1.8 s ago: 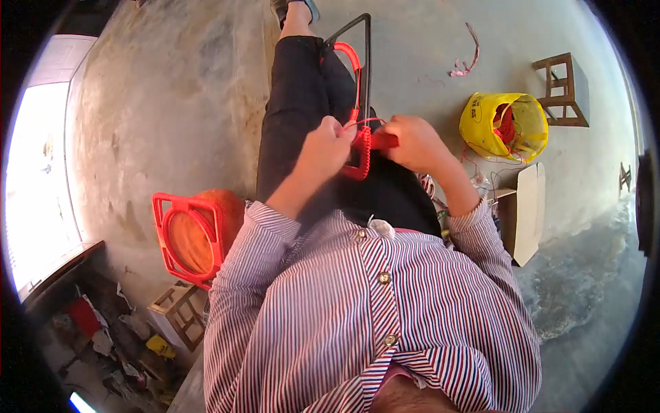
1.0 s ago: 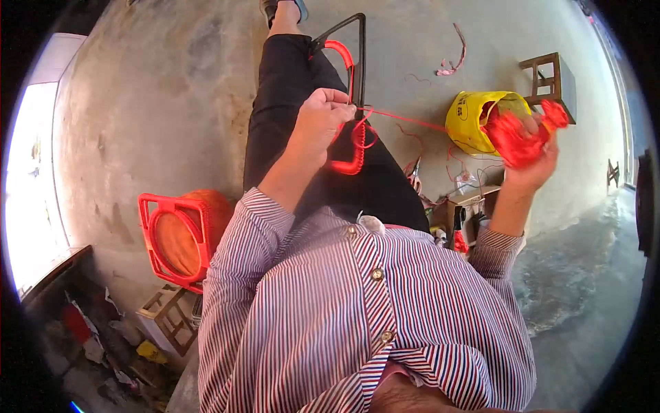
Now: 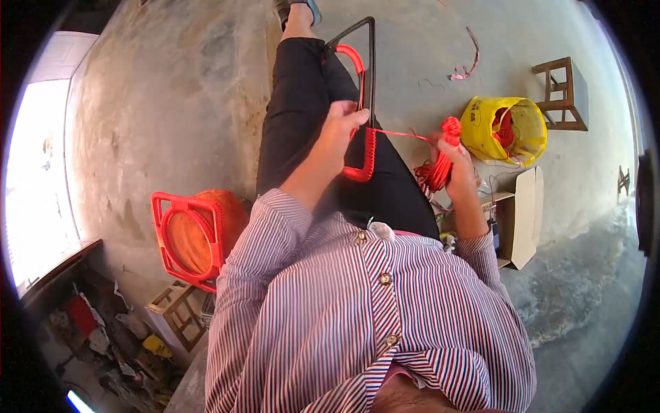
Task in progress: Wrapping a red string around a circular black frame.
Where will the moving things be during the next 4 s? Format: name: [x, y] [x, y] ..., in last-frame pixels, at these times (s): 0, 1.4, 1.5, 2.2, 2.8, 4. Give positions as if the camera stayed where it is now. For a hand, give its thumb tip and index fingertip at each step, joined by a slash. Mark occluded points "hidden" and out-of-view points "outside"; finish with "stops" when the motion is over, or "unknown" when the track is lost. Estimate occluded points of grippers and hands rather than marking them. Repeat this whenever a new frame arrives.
bundle of red string: [443, 155] [451, 115] [522, 152] [428, 160] [416, 141] [548, 143]
left hand: [365, 117]/[359, 109] [362, 125]/[360, 110] [362, 130]/[368, 119] [365, 126]/[371, 120] [351, 106]/[347, 107] [361, 110]/[362, 103]
right hand: [442, 146]/[439, 148] [463, 128]/[455, 103] [538, 148]/[533, 117] [422, 160]/[411, 158] [420, 151]/[414, 134] [559, 126]/[549, 115]

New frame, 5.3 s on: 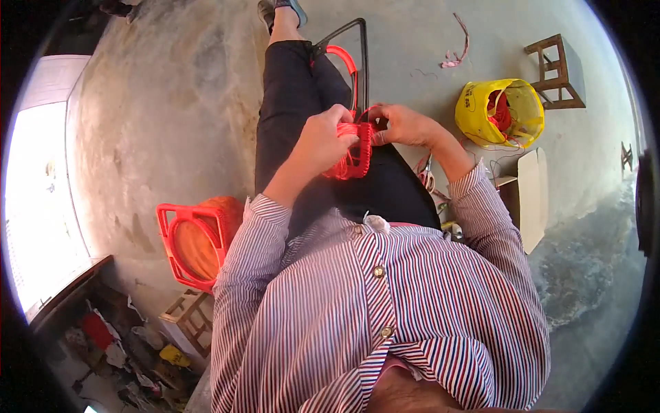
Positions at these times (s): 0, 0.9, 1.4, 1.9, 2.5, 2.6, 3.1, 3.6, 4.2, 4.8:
bundle of red string: [349, 142] [446, 132] [421, 140] [383, 136] [496, 143] [545, 133] [375, 141] [350, 125] [527, 126] [500, 167]
left hand: [353, 139]/[349, 123] [357, 121]/[363, 113] [357, 114]/[359, 112] [361, 105]/[363, 110] [386, 145]/[393, 119] [398, 152]/[400, 134] [338, 112]/[337, 118] [345, 112]/[337, 106] [353, 102]/[348, 97] [357, 117]/[355, 104]
right hand: [372, 139]/[365, 123] [440, 101]/[432, 95] [400, 122]/[398, 123] [361, 135]/[362, 132] [514, 126]/[490, 95] [588, 128]/[570, 97] [386, 146]/[374, 129] [355, 140]/[356, 113] [548, 114]/[528, 92] [510, 152]/[496, 147]

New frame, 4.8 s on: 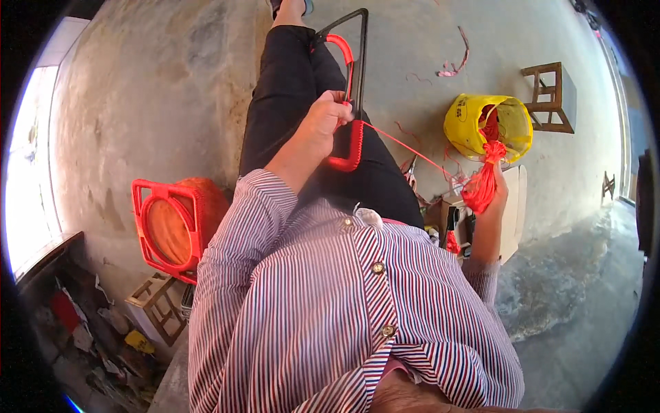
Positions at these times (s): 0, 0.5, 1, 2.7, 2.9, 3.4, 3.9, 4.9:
bundle of red string: [485, 178] [389, 121] [301, 119] [414, 149] [380, 134] [345, 115] [457, 105] [459, 166]
black metal frame partly wrapped in red: [352, 91] [355, 65] [352, 89] stops
left hand: [351, 111]/[351, 98] [390, 121]/[388, 94] [327, 130]/[337, 120] [334, 86]/[326, 84] [320, 110]/[316, 110] [324, 97]/[324, 91] [344, 103]/[347, 104] [350, 110]/[355, 104]
right hand: [496, 164]/[483, 158] [415, 144]/[385, 133] [361, 135]/[357, 119] [431, 154]/[420, 137] [383, 140]/[376, 127] [342, 128]/[350, 101] [501, 104]/[484, 82] [454, 159]/[453, 154]

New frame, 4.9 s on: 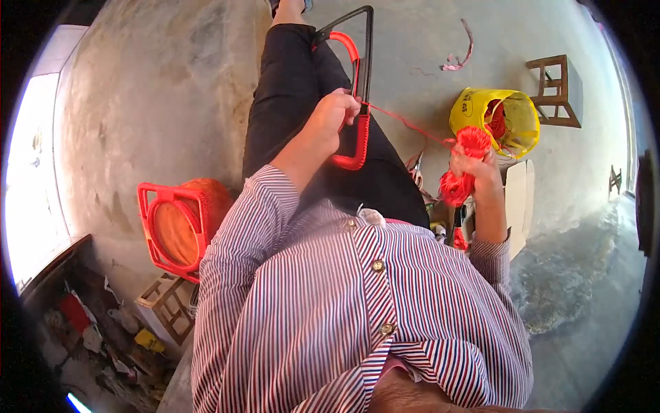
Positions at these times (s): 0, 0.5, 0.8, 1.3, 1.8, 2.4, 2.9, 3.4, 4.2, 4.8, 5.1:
bundle of red string: [466, 165] [458, 163] [421, 128] [349, 105] [377, 108] [470, 135] [404, 183] [412, 135] [348, 110] [480, 105] [552, 148]
left hand: [354, 108]/[360, 101] [364, 106]/[360, 99] [412, 150]/[403, 114] [325, 102]/[334, 72] [338, 106]/[335, 89] [356, 118]/[363, 105] [356, 112]/[361, 105] [342, 87]/[341, 87] [348, 102]/[343, 100] [350, 101]/[351, 107] [352, 86]/[354, 88]
right hand: [461, 157]/[460, 153] [459, 148]/[449, 144] [427, 131]/[410, 105] [403, 97]/[396, 94] [407, 118]/[405, 99] [483, 118]/[469, 110] [396, 210]/[394, 191] [416, 147]/[411, 125] [360, 126]/[363, 93] [518, 87]/[500, 65] [571, 132]/[558, 126]

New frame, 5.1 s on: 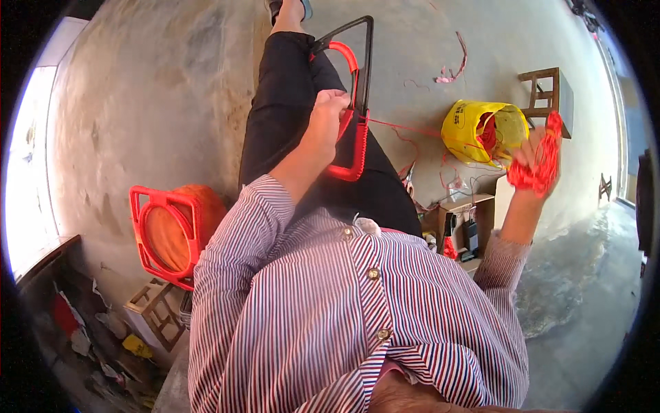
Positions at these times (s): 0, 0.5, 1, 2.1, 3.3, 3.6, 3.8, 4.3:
bundle of red string: [540, 158] [473, 175] [346, 111] [426, 76] [529, 163] [578, 167] [420, 147] [337, 132]
black metal frame partly wrapped in red: [356, 98] [352, 98] [363, 77] [351, 98] [361, 79] stops
left hand: [347, 98]/[349, 99] [350, 107]/[340, 100] [343, 112]/[354, 85] [352, 120]/[362, 111] [369, 139]/[380, 108] [381, 125]/[378, 118] [328, 99]/[325, 101] [328, 115]/[316, 115]
right hand: [559, 142]/[546, 137] [491, 158]/[479, 157] [438, 128]/[407, 123] [468, 105]/[458, 85] [560, 166]/[552, 140] [592, 169]/[594, 143] [439, 156]/[431, 133] [358, 140]/[363, 115]

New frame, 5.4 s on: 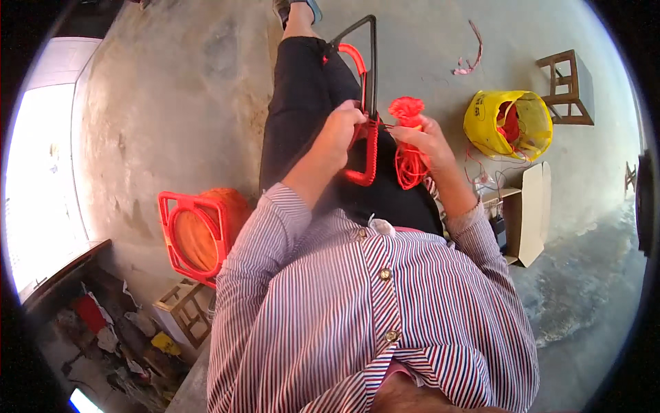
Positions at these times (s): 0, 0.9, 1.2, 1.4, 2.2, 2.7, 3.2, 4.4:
bundle of red string: [409, 142] [364, 101] [191, 81] [340, 152] [546, 160] [417, 137] [469, 232] [393, 132]
black metal frame partly wrapped in red: [363, 100] [375, 54] [375, 54] [369, 102] [365, 103] [361, 103] [366, 101] [374, 85]
left hand: [362, 119]/[373, 108] [347, 97]/[357, 84] [200, 83]/[201, 68] [318, 146]/[330, 135] [365, 122]/[377, 115] [361, 126]/[374, 115] [366, 118]/[370, 116] [380, 121]/[375, 119]
right hand: [401, 130]/[398, 123] [422, 159]/[387, 148] [446, 126]/[430, 113] [384, 142]/[376, 132] [568, 161]/[561, 143] [409, 128]/[404, 120] [511, 253]/[478, 201] [378, 152]/[378, 116]

